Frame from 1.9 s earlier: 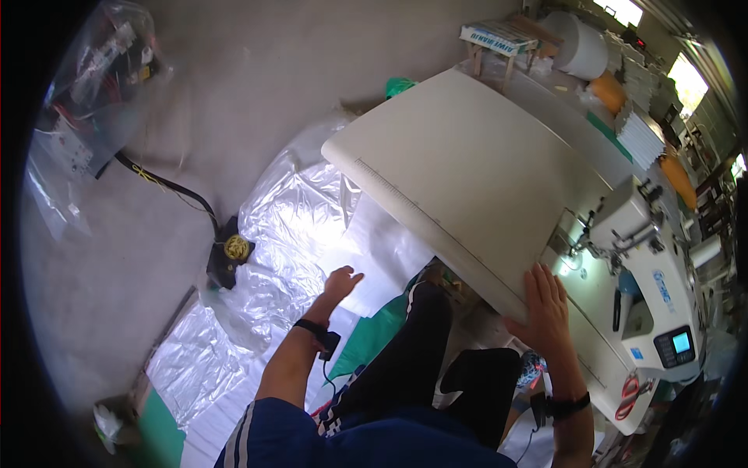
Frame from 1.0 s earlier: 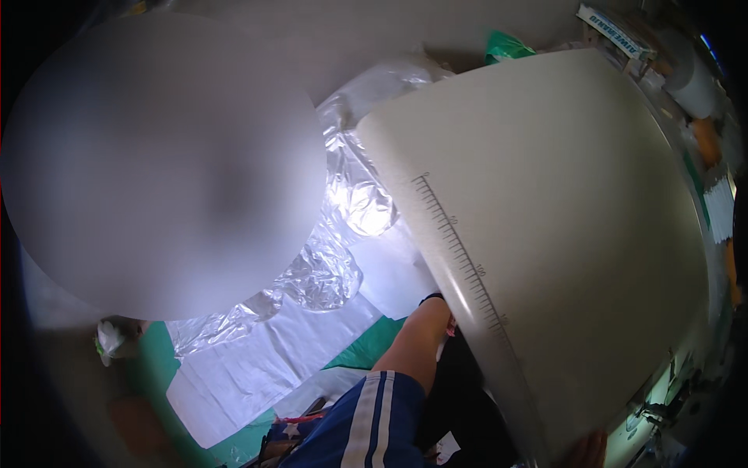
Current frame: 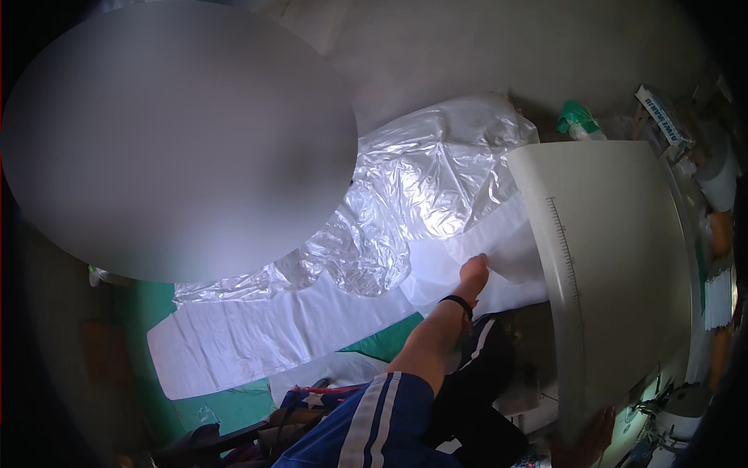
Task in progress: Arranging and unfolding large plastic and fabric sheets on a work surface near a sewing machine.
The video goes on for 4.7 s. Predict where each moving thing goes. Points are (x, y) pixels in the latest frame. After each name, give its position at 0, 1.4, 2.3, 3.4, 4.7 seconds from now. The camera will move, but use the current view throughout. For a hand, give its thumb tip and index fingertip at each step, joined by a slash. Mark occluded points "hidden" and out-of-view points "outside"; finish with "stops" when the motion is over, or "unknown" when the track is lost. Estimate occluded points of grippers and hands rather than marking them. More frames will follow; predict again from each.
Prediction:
long white woven fabric sheet: (421, 275) (400, 311) (374, 367) (572, 460) hidden
long clear plastic sheeting: (362, 240) (325, 232) (392, 125) stops
left hand: (489, 266)/(484, 259) (367, 283)/(339, 258) (459, 336)/(468, 299) (638, 246)/(638, 198) unknown
right hand: (561, 434)/(608, 409) (638, 395)/(631, 377) (446, 438)/(454, 417) (621, 415)/(629, 412) (675, 397)/(679, 373)

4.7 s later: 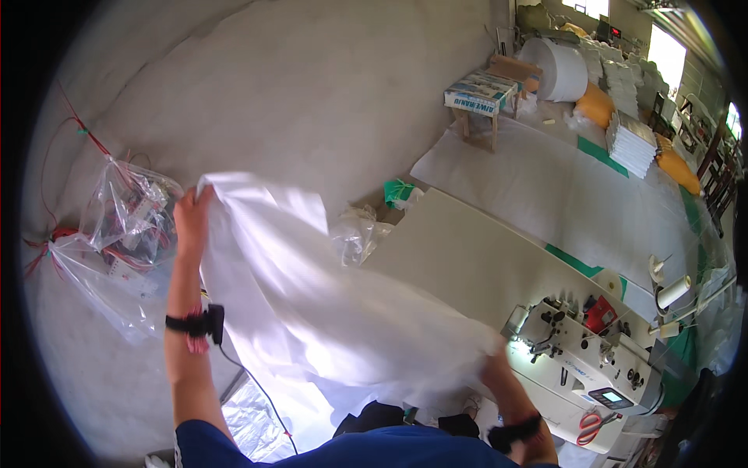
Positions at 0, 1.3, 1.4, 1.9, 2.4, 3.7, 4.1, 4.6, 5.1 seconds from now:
long white woven fabric sheet: (316, 316) (368, 328) (368, 325) (382, 302) (376, 299) (381, 302) (365, 315) stops
long clear plastic sheeting: (259, 424) (259, 424) (259, 424) (318, 264) (296, 203) (312, 265) (309, 312) (308, 309) (314, 300)
left hand: (209, 194)/(207, 205) (315, 301)/(314, 301) (328, 296)/(324, 295) (387, 270)/(382, 265) (369, 197)/(364, 194) (401, 232)/(399, 217) (363, 308)/(352, 304) (336, 310)/(336, 311) (372, 276)/(369, 276)
right hand: (467, 341)/(463, 328) (408, 262)/(414, 248) (408, 262)/(414, 248) (414, 265)/(419, 251) (408, 267)/(416, 256) (413, 265)/(420, 250) (412, 259)/(419, 246) stops

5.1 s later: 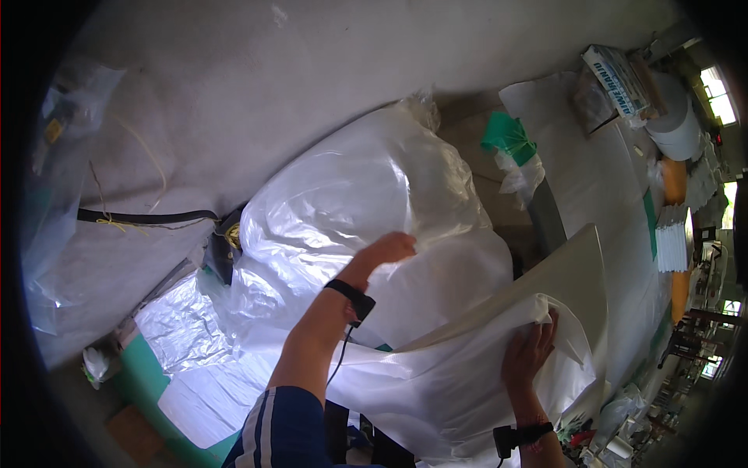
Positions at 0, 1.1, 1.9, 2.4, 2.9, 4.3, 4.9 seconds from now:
long white woven fabric sheet: (403, 386) (436, 388) (382, 378) (339, 380) (233, 383) stops
long clear plastic sheeting: (304, 252) (330, 239) (294, 245) stops
left hand: (414, 253)/(407, 247) (463, 243)/(464, 241) (376, 317)/(358, 295) (290, 329)/(281, 318) outside outside (147, 436)/(149, 437)
right hand: (520, 333)/(540, 315) (516, 339)/(534, 321) (533, 322)/(546, 306) (541, 308)/(550, 290) (509, 257)/(524, 246) (132, 360)/(135, 356) (133, 403)/(138, 401)

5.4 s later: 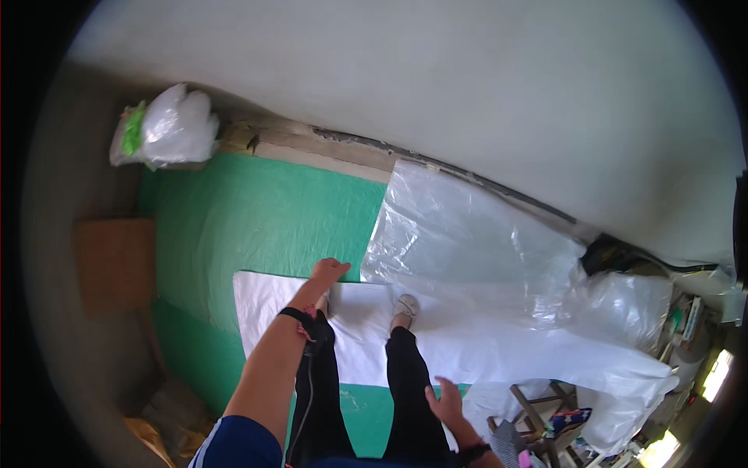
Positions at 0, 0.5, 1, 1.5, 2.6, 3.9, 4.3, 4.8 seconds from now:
long clear plastic sheeting: (514, 257) (507, 265) (536, 278) (576, 295) (536, 343) (493, 279) (454, 288) (397, 274)
left hand: (350, 264)/(341, 268) (389, 215)/(371, 209) (387, 216)/(387, 210) (300, 200)/(307, 182) (90, 153)/(75, 174) (209, 104)/(218, 114) (216, 128)/(222, 133) (217, 148)/(217, 150)
right hand: (429, 390)/(437, 380) (399, 393)/(407, 383) (394, 378)/(401, 373) (358, 357)/(364, 352) (286, 292)/(284, 248) (209, 301)/(213, 290) (220, 317)/(223, 311) (216, 297)/(220, 291)

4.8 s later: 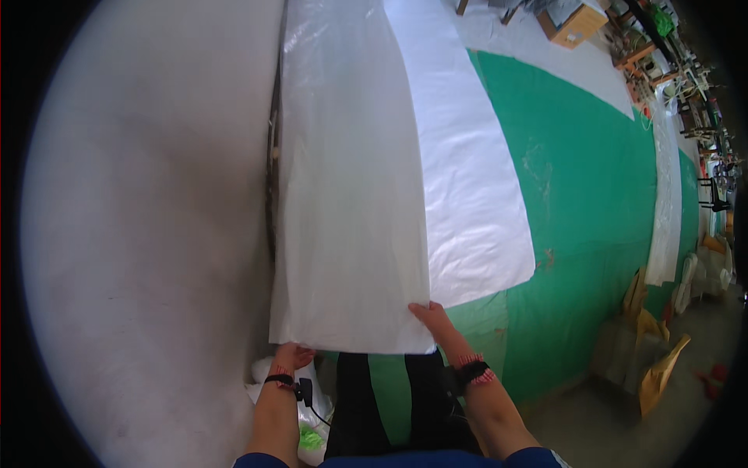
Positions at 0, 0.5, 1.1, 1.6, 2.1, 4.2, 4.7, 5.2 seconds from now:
long clear plastic sheeting: (351, 152) (372, 164) (385, 186) (387, 180) (381, 166) (372, 186) (388, 178) (390, 172)
left hand: (302, 340)/(306, 342) (390, 303)/(383, 292) (391, 280)/(390, 280) (371, 268)/(373, 271) (372, 279)/(351, 255) (269, 291)/(262, 284) (416, 304)/(411, 301) (401, 285)/(400, 285)
right hand: (413, 306)/(413, 306) (394, 289)/(391, 292) (432, 283)/(407, 284) (416, 287)/(409, 285) (417, 294)/(412, 294) (432, 301)/(427, 302) (425, 296)/(408, 303) (423, 281)/(414, 283)

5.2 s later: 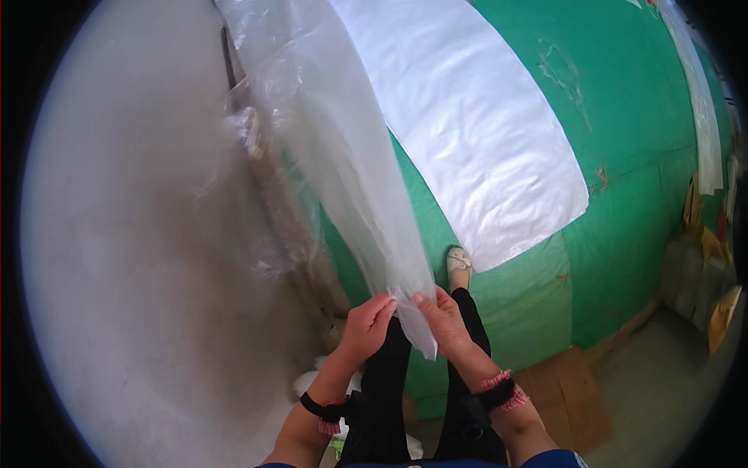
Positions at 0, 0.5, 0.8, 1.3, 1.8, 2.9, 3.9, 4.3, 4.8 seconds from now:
long clear plastic sheeting: (321, 140) (299, 136) (293, 150) (225, 126) (140, 133) hidden hidden hidden hidden
left hand: (392, 304)/(391, 302) (375, 315)/(381, 309) (208, 316)/(214, 316) (127, 431)/(128, 425) (372, 440)/(358, 429) (211, 430)/(229, 424) (122, 394)/(134, 402) unknown
right hand: (423, 289)/(412, 292) (396, 300)/(391, 298) (463, 273)/(459, 265) (482, 300)/(478, 294) (388, 410)/(370, 400) outside/(365, 456) outside outside outside

